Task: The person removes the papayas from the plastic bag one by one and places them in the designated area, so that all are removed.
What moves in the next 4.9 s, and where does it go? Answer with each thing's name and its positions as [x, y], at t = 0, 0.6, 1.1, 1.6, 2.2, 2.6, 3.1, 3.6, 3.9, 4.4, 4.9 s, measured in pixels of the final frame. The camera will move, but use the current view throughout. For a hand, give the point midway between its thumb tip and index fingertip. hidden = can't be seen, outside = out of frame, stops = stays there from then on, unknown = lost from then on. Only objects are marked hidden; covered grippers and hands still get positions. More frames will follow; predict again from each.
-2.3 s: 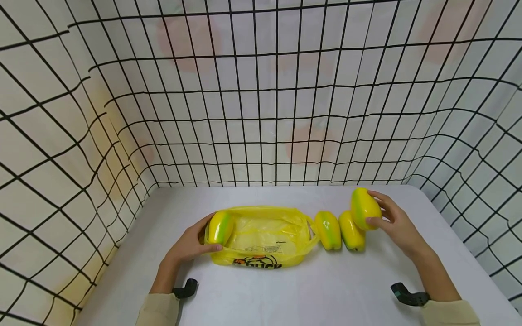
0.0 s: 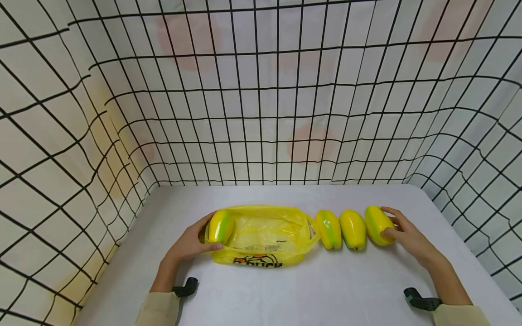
right hand: [383, 217] [382, 219] [382, 220] [383, 220] [391, 216] [392, 214] [385, 203] [356, 201] [341, 200] [319, 201] [300, 204]

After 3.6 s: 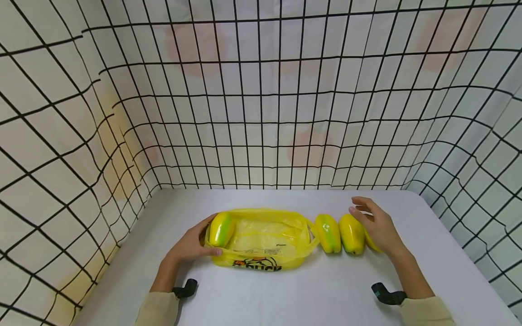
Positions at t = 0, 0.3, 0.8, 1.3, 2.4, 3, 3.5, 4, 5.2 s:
right hand: [355, 204] [340, 203] [319, 204] [299, 207] [264, 213] [253, 216] [239, 219] [231, 219] [230, 221]

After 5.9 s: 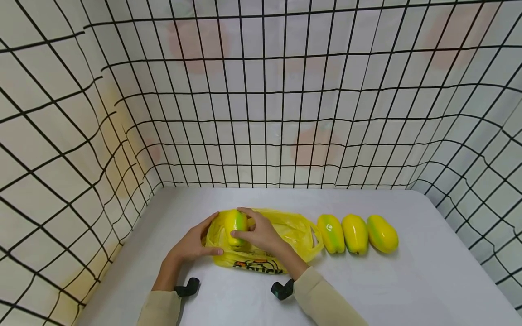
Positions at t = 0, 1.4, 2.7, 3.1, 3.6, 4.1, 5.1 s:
yellow-green papaya: [237, 228] [271, 223] [312, 215] [325, 212] [344, 211] [366, 209] [402, 217]
right hand: [238, 220] [275, 215] [318, 208] [332, 205] [350, 203] [373, 199] [408, 204]

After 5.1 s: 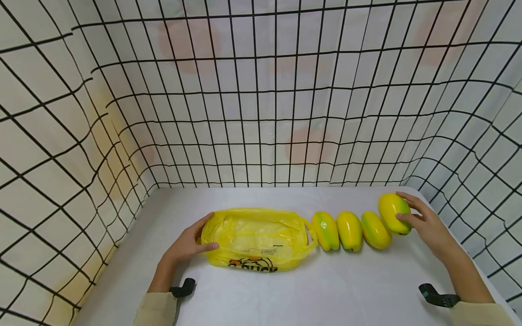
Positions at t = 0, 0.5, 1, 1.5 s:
yellow-green papaya: [395, 214] [398, 219] [398, 224] [397, 229]
right hand: [400, 200] [403, 206] [402, 209] [399, 214]

